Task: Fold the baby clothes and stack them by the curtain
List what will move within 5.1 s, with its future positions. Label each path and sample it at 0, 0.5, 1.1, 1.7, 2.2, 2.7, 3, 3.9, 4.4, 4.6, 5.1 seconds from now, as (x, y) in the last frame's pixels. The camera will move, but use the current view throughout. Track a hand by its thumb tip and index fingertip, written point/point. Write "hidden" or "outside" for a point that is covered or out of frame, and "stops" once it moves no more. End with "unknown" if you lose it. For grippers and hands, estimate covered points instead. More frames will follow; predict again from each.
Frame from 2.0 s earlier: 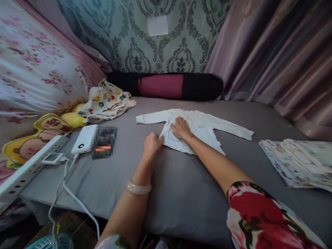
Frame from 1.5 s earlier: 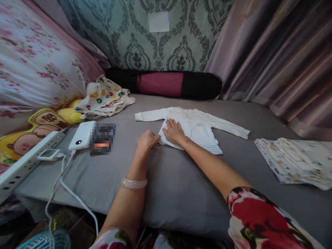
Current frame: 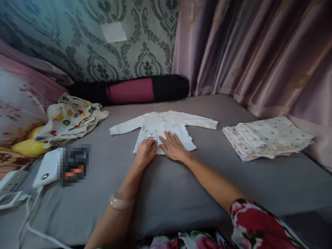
left hand: (156, 143)/(157, 145) (162, 146)/(165, 140) (165, 149)/(168, 142) (167, 142)/(168, 140) (173, 127)/(174, 127) (181, 123)/(183, 118) (184, 123)/(182, 116) (175, 117)/(172, 112) (155, 122)/(155, 114) (156, 124)/(155, 112) (156, 123)/(158, 118)
right hand: (161, 146)/(160, 137) (168, 138)/(168, 129) unknown

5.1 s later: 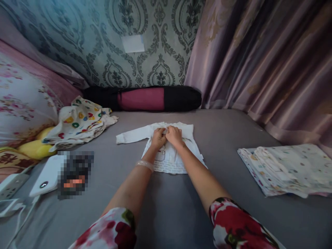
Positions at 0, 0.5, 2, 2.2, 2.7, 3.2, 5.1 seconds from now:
left hand: (164, 135)/(167, 130) (164, 132)/(167, 131) (167, 132)/(167, 130) (168, 134)/(167, 129) (168, 134)/(169, 131) (163, 141)/(163, 136) (127, 132)/(126, 130)
right hand: (169, 130)/(167, 129) (174, 131)/(178, 126) (182, 131)/(188, 126) (178, 130)/(181, 125) (172, 132)/(173, 127) (171, 132)/(173, 127) (158, 131)/(159, 128)

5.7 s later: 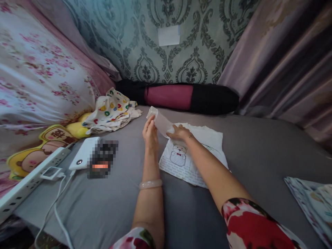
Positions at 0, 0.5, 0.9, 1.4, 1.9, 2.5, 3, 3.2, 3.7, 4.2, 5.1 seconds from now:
white long-sleeved baby shirt: (194, 152) (195, 153) (193, 155) (193, 154) (194, 154) (195, 154) (195, 154) (195, 154) (195, 154) (195, 154) (197, 159)
left hand: (154, 120)/(155, 115) (185, 127)/(185, 121) (203, 143)/(205, 138) (175, 142)/(180, 135) (178, 141)/(182, 133) (183, 141)/(185, 135) (182, 141)/(186, 136) (182, 141)/(185, 136) (182, 142)/(184, 136) (180, 146)/(179, 139) (170, 170)/(170, 158)
right hand: (167, 133)/(174, 126) (187, 125)/(183, 127) (200, 128)/(197, 132) (205, 134)/(201, 133) (207, 133)/(208, 130) (186, 136)/(186, 130) (185, 136)/(186, 130) (186, 136)/(187, 130) (194, 148)/(194, 138) (191, 170)/(191, 157) (223, 187)/(218, 171)

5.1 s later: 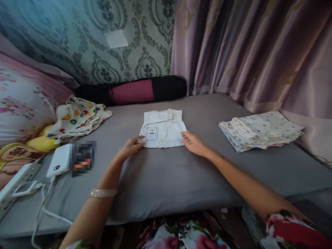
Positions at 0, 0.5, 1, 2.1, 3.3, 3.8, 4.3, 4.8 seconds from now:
white long-sleeved baby shirt: (163, 129) (164, 130) (164, 129) (163, 120) (164, 119) (163, 117) stops
left hand: (146, 143)/(145, 137) (140, 146)/(144, 137) (139, 144)/(145, 138) (147, 121)/(149, 121) (146, 112)/(145, 115) (144, 123)/(141, 128) (145, 123)/(145, 124) (142, 118)/(141, 121)
right hand: (183, 140)/(179, 133) (190, 134)/(190, 132) (186, 135)/(188, 128) (180, 118)/(178, 118) (182, 108)/(183, 112) (183, 122)/(185, 124) (183, 120)/(182, 122) (186, 115)/(188, 117)

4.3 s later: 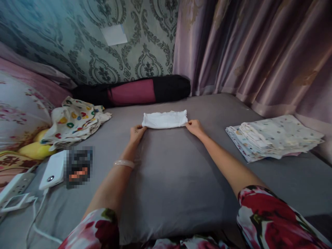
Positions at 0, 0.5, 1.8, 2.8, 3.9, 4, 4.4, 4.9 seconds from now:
left hand: (146, 127)/(146, 128) (143, 121)/(142, 124) (163, 120)/(161, 116) (153, 120)/(151, 116) (156, 120)/(154, 117) (156, 120)/(154, 117) (157, 118)/(154, 115) (160, 120)/(158, 116)
right hand: (187, 124)/(186, 126) (190, 118)/(192, 120) (166, 120)/(164, 116) (177, 117)/(177, 113) (173, 116)/(176, 114) (173, 116)/(176, 114) (170, 114)/(173, 112) (166, 118)/(167, 114)

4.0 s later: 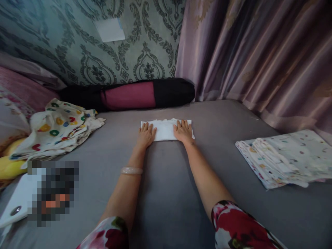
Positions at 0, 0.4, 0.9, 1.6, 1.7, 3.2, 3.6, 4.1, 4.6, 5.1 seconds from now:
left hand: (155, 129)/(152, 125) (156, 127)/(153, 123) (160, 130)/(157, 125) (162, 130)/(162, 126) (161, 130)/(161, 125) (137, 126)/(141, 123) (135, 125)/(140, 123) (133, 125)/(138, 122) (150, 127)/(152, 122) (151, 131)/(154, 127)
right hand: (175, 125)/(178, 122) (172, 124)/(174, 120) (167, 127)/(168, 122) (164, 129)/(163, 123) (164, 129)/(163, 123) (150, 129)/(153, 123) (141, 130)/(142, 123) (138, 131)/(140, 125) (154, 128)/(155, 122) (156, 128)/(157, 122)

